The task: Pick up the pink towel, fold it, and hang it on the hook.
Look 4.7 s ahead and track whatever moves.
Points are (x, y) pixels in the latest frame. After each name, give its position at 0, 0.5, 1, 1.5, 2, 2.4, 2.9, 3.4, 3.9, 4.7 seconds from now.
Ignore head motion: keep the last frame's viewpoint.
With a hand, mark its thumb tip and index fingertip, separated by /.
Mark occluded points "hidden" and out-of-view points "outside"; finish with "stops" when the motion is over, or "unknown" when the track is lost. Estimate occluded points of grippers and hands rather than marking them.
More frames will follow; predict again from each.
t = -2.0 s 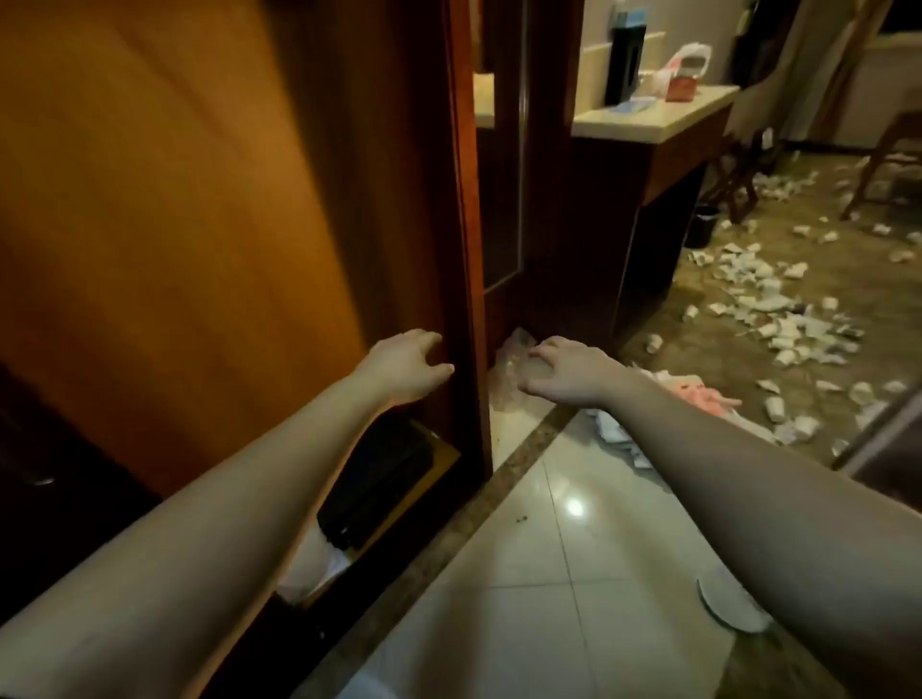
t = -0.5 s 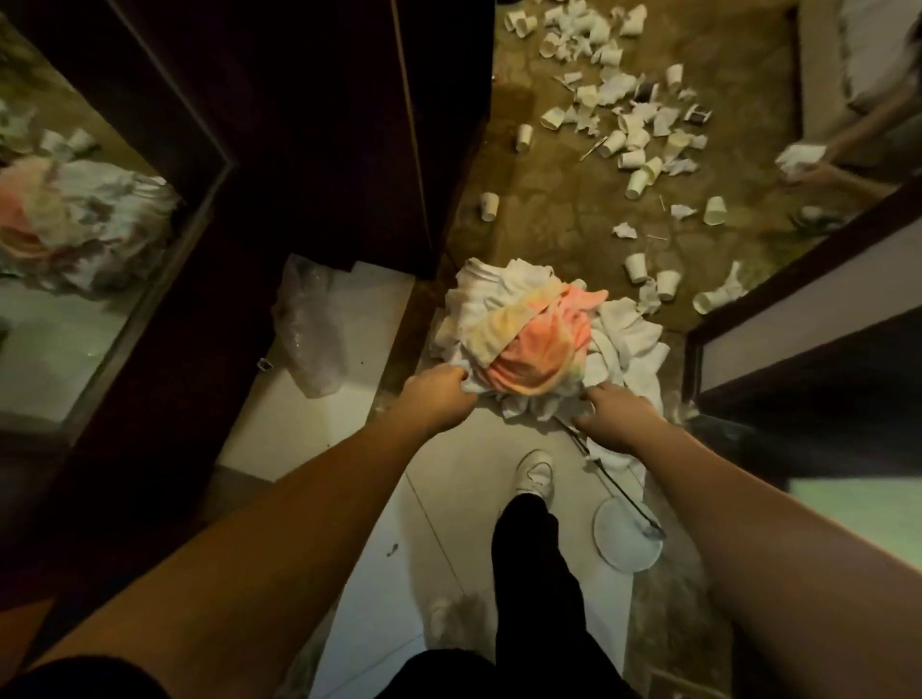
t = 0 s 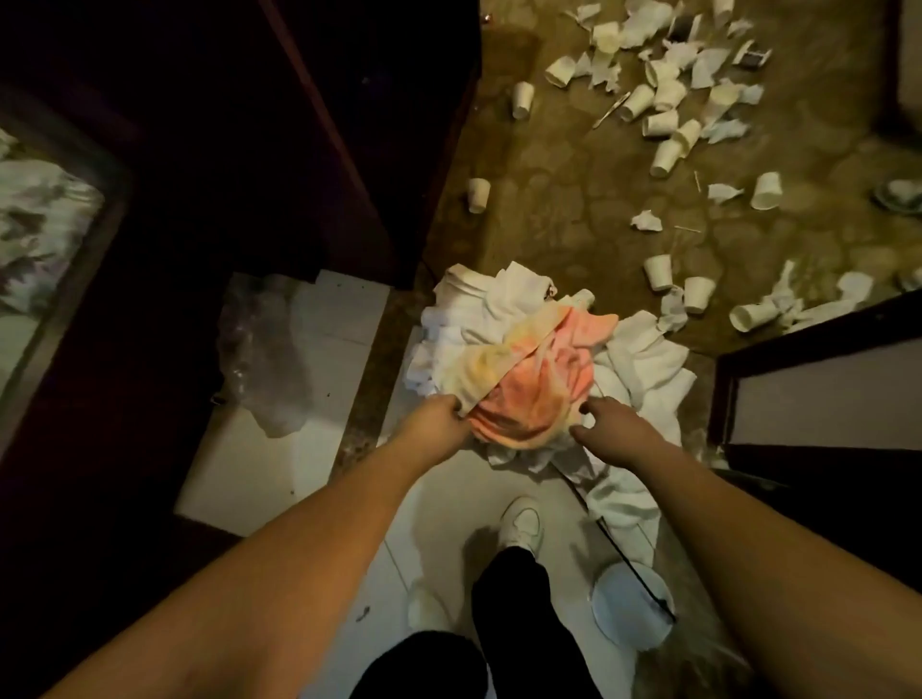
pink towel: (533, 379) (533, 379) (527, 366) (506, 336) (103, 392) hidden hidden hidden hidden hidden
left hand: (473, 424)/(463, 416) (516, 368)/(501, 348) (509, 340)/(501, 349) (525, 265)/(513, 253) unknown
right hand: (569, 427)/(580, 410) (541, 359)/(559, 351) (544, 363)/(546, 357) (537, 304)/(544, 285) (322, 249)/(345, 211) (215, 677)/(290, 588) unknown

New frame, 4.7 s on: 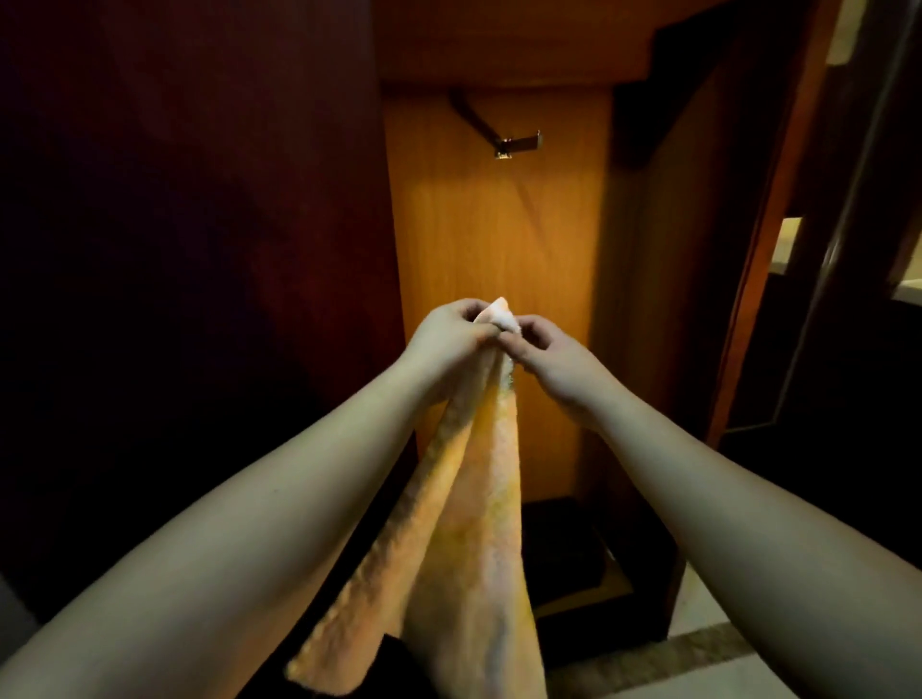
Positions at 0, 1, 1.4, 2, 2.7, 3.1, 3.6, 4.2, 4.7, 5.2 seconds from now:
pink towel: (461, 533) (519, 469) (472, 473) (454, 580) (471, 577) (485, 540) (536, 531) (478, 493) (477, 492) (466, 526)
left hand: (501, 338)/(509, 327) (391, 452)/(387, 450) (335, 380)/(346, 375) (395, 399)/(414, 395) (471, 410)/(492, 396) (470, 445)/(461, 424) (460, 473)/(468, 469) (417, 346)/(421, 314) (405, 334)/(389, 328) (411, 375)/(400, 367)
right hand: (494, 330)/(491, 329) (586, 271)/(579, 280) (612, 301)/(607, 308) (516, 376)/(493, 399) (464, 399)/(446, 389) (509, 364)/(494, 384) (535, 332)/(517, 350) (552, 323)/(537, 334) (535, 302)/(528, 313) (510, 381)/(512, 369)

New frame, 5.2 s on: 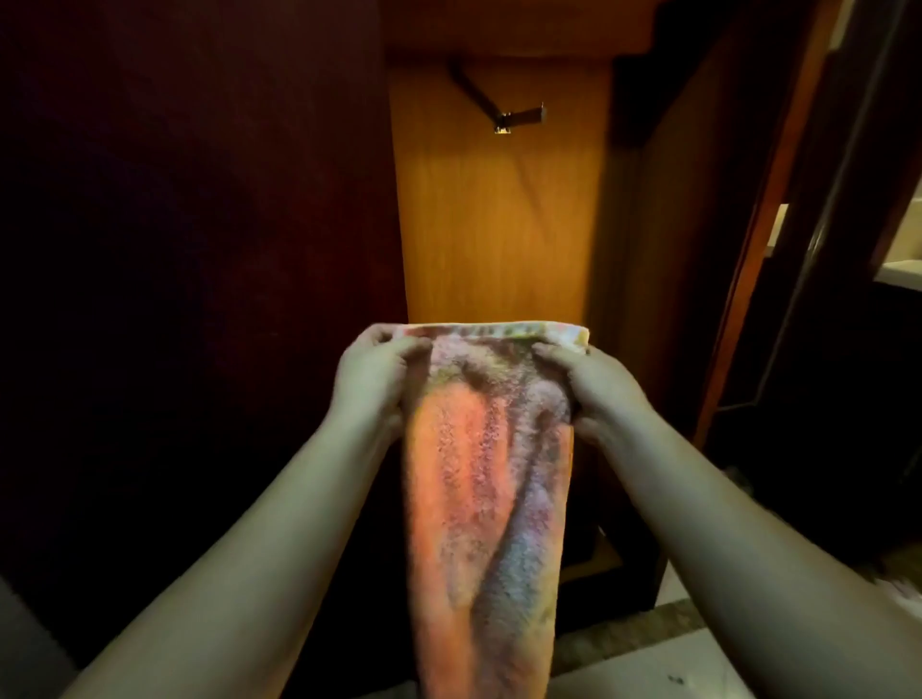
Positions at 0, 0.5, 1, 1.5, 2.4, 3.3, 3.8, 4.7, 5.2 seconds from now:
pink towel: (487, 497) (507, 524) (491, 525) (471, 527) (476, 503) (447, 435) (463, 419) (512, 439) (489, 307)
left hand: (428, 348)/(418, 339) (478, 397)/(469, 396) unknown
right hand: (528, 354)/(528, 342) (525, 391)/(519, 386) unknown

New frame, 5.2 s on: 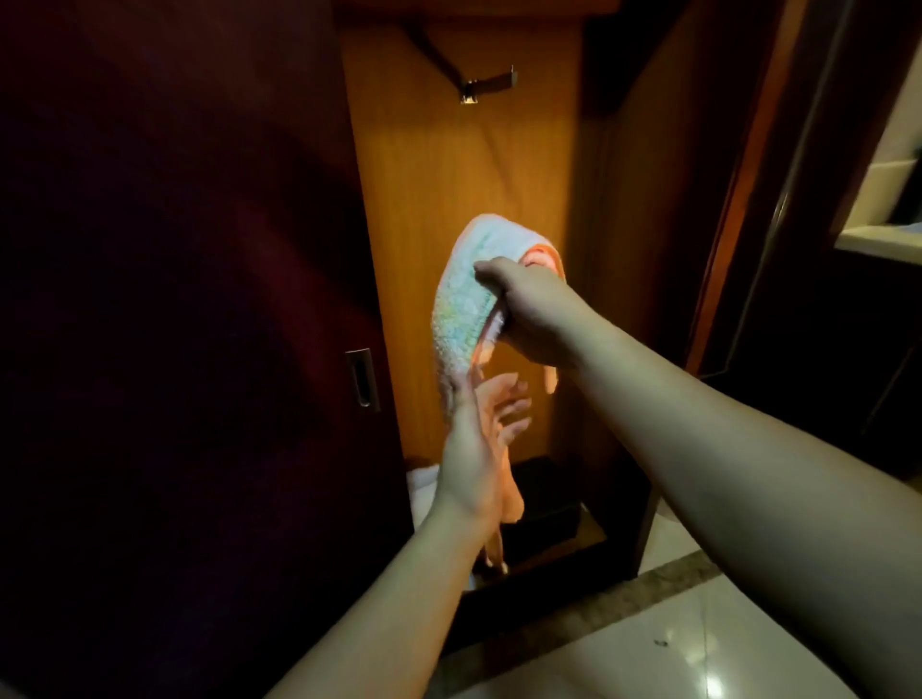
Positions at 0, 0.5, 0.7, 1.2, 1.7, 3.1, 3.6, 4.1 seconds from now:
pink towel: (473, 295) (498, 249) (515, 233) (562, 130) (540, 47) (467, 80) (478, 111) (488, 140)
left hand: (456, 373)/(520, 379) (406, 277)/(442, 285) (430, 257)/(439, 263) (462, 116)/(481, 143) (437, 18)/(476, 54) (407, 84)/(427, 101) unknown
right hand: (472, 269)/(465, 277) (548, 208)/(538, 225) (582, 210)/(571, 223) (650, 120)/(611, 135) (618, 15)/(571, 43) (526, 70)/(498, 80) unknown

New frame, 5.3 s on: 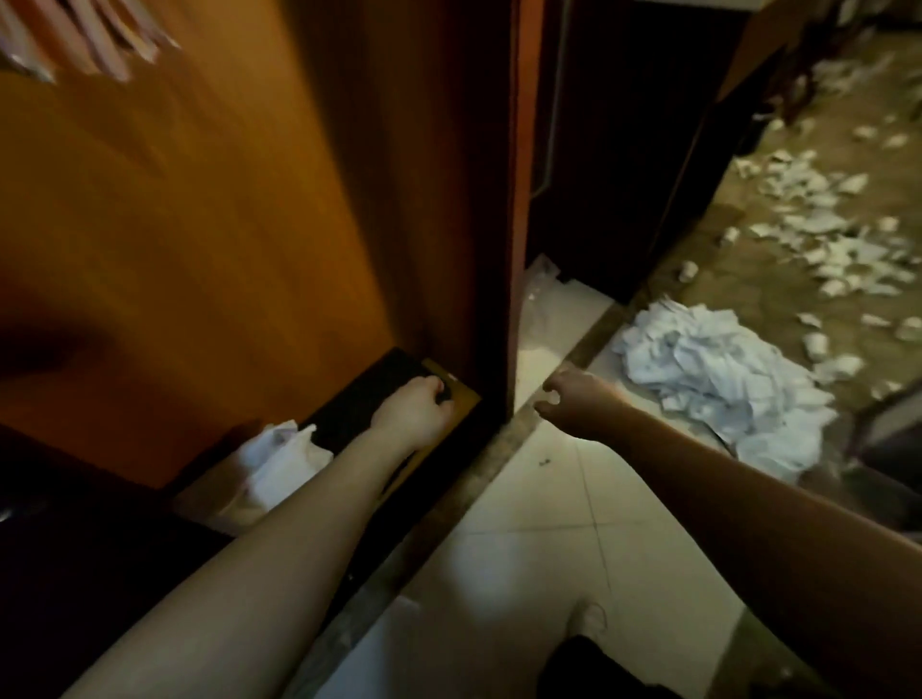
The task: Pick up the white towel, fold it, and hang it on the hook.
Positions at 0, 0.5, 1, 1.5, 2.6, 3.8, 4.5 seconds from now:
white towel: hidden hidden (702, 338) (702, 338) (718, 324) (743, 214) (666, 281)
left hand: (452, 398)/(442, 389) (647, 384)/(632, 379) (709, 328)/(695, 330) (713, 269)/(704, 272) (723, 321)/(726, 321) (732, 157)/(739, 160) (595, 201)/(606, 192)
right hand: (533, 401)/(546, 390) (721, 418)/(724, 414) (808, 369)/(809, 371) (779, 315)/(784, 324) (735, 322)/(731, 325) (821, 118)/(803, 128) (738, 41)/(742, 38)

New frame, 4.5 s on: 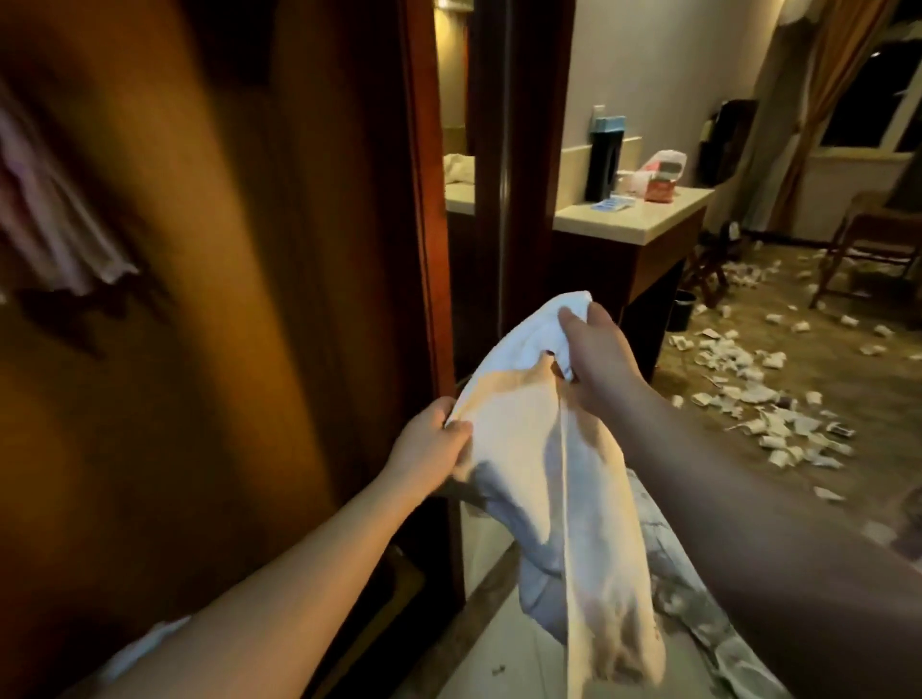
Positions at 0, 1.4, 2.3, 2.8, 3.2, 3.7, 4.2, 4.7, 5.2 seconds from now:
white towel: (562, 483) outside outside outside outside outside outside outside outside
left hand: (466, 423)/(474, 416) outside outside unknown
right hand: (566, 308)/(578, 300) (236, 477)/(212, 439) outside outside unknown

